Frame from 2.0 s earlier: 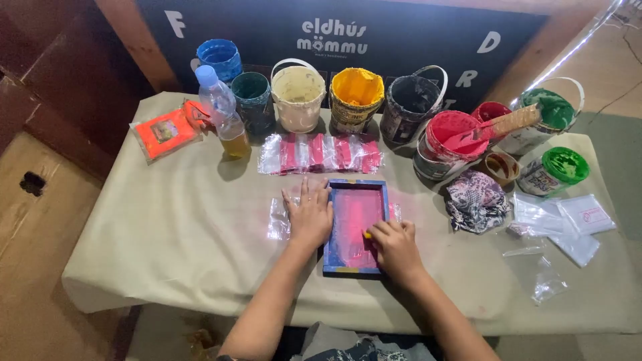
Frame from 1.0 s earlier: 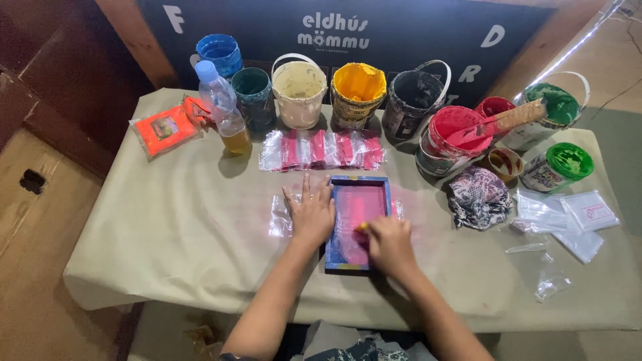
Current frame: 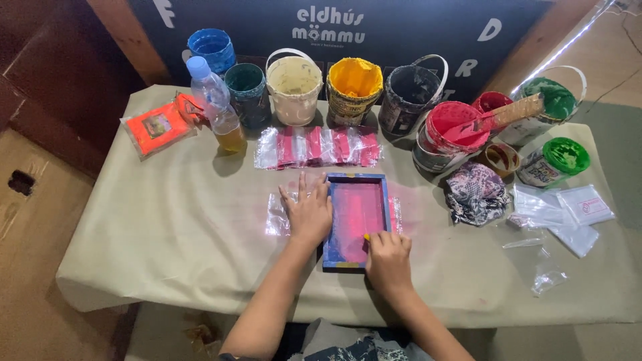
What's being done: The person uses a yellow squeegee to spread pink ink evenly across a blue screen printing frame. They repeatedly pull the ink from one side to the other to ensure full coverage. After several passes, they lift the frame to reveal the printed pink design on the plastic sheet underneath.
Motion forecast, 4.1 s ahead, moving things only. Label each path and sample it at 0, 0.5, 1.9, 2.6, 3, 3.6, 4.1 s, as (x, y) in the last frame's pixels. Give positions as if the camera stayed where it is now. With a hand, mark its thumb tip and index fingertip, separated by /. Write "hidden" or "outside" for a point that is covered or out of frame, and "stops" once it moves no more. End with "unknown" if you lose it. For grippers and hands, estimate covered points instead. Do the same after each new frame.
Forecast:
yellow squeegee: (368, 239) (360, 218) (367, 203) (370, 209) (360, 189) (358, 251) (359, 194)
left hand: (329, 200)/(329, 184) (328, 201)/(329, 186) (329, 199)/(329, 183) (326, 205)/(330, 187) (331, 209)/(328, 195) (331, 210)/(327, 192) (330, 209)/(328, 198)
right hand: (373, 246)/(370, 240) (361, 223)/(360, 220) (371, 204)/(364, 199) (372, 214)/(368, 208) (363, 196)/(359, 191) (362, 255)/(355, 246) (360, 195)/(353, 194)

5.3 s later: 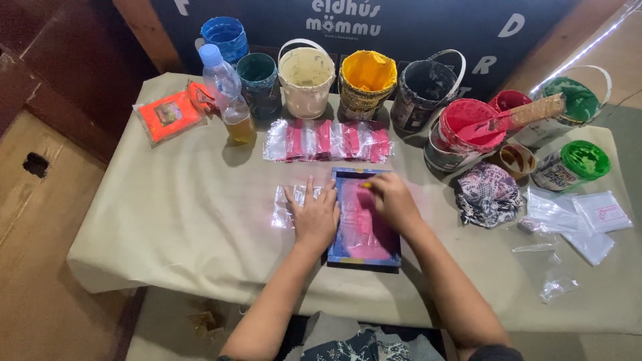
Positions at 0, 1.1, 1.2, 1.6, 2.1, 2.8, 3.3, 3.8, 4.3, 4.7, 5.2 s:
yellow squeegee: (368, 187) (375, 186) (371, 181) (370, 233) (379, 202) (379, 235) (358, 242) (364, 192) (360, 249) (374, 183) (370, 238)
right hand: (374, 191)/(365, 185) (381, 190)/(374, 186) (376, 184)/(371, 180) (375, 240)/(367, 228) (385, 209)/(380, 203) (386, 240)/(378, 233) (357, 245)/(357, 249) (367, 195)/(364, 190) (367, 253)/(359, 247) (380, 187)/(375, 183) (377, 246)/(368, 234)

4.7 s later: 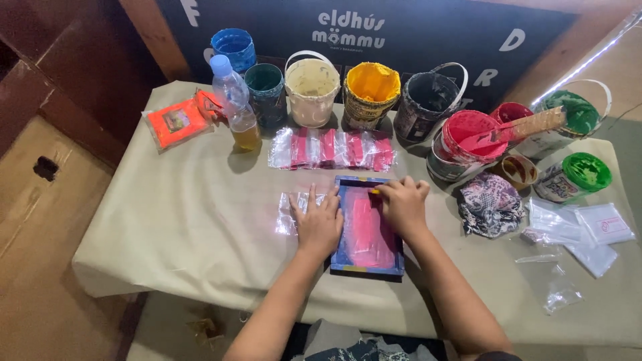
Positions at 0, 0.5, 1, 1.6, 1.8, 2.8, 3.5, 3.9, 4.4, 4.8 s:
yellow squeegee: (377, 192) (373, 246) (373, 203) (359, 230) (360, 252) (352, 225) (375, 198) (365, 216) (376, 234) (377, 193)
left hand: (339, 212)/(339, 201) (339, 211)/(339, 201) (339, 201)/(338, 199) (340, 199)/(340, 192) (343, 198)/(342, 179) stops
right hand: (383, 195)/(378, 191) (379, 254)/(371, 242) (378, 208)/(371, 203) (363, 234)/(356, 225) (362, 257)/(357, 246) (355, 229)/(348, 221) (378, 202)/(375, 198) (372, 222)/(362, 214) (380, 240)/(373, 236) (382, 197)/(376, 192)

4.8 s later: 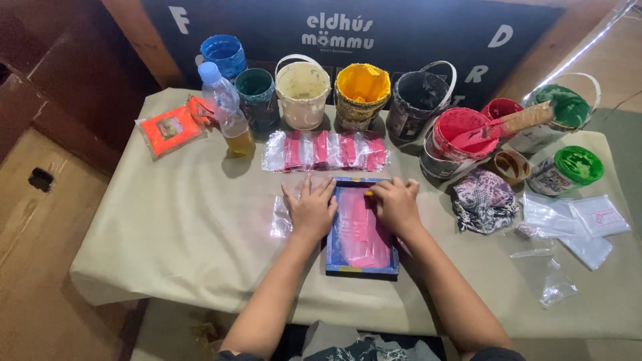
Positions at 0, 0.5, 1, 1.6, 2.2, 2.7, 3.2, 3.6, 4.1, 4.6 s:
yellow squeegee: (371, 194) (368, 258) (378, 194) (377, 236) (358, 244) (360, 212) (375, 219) (369, 207) (371, 241) (361, 199)
right hand: (376, 197)/(370, 192) (376, 264)/(366, 253) (382, 198)/(378, 192) (384, 243)/(377, 235) (353, 247)/(356, 245) (361, 218)/(358, 212) (379, 222)/(377, 218) (374, 212)/(367, 204) (376, 246)/(370, 243) (366, 204)/(360, 196)

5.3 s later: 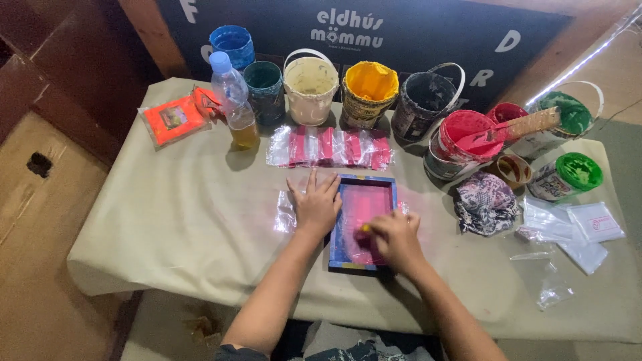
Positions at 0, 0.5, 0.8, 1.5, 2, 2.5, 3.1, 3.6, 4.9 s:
yellow squeegee: (367, 230) (356, 210) (359, 256) (370, 190) (370, 257) (381, 185) (376, 230) (378, 230) (376, 195)
left hand: (337, 195)/(340, 180) (337, 195)/(339, 179) (337, 195)/(340, 179) (337, 195)/(337, 188) (339, 195)/(338, 184) (352, 252)/(344, 207) (348, 272)/(340, 218) stops
right hand: (373, 234)/(367, 230) (360, 215)/(354, 209) (365, 263)/(357, 252) (373, 193)/(367, 191) (374, 261)/(367, 251) (382, 188)/(381, 185) (382, 233)/(374, 228) (377, 235)/(376, 232) (378, 197)/(373, 193)

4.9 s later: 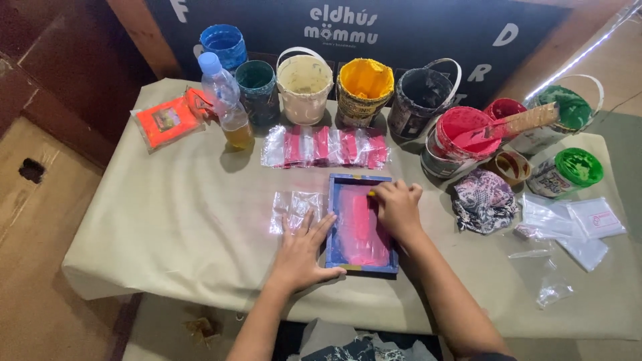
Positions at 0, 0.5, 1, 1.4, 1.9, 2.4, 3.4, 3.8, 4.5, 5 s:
yellow squeegee: (373, 195) (371, 241) (367, 189) (364, 244) (362, 185) (355, 257) (368, 239) (373, 244) (377, 214) (374, 250)
left hand: (345, 276)/(336, 218) (347, 275)/(334, 226) (338, 233)/(333, 227) (334, 230)/(336, 217) (333, 231)/(336, 209) (334, 231)/(336, 208) (333, 230)/(333, 207) (334, 230)/(335, 210) (333, 229)/(334, 209) (335, 230)/(334, 203)
right hand: (376, 197)/(370, 192) (379, 246)/(370, 239) (370, 192)/(366, 190) (373, 250)/(363, 241) (366, 188)/(359, 183) (357, 261)/(352, 252) (375, 244)/(366, 234) (378, 249)/(373, 245) (384, 219)/(375, 213) (378, 255)/(375, 252)

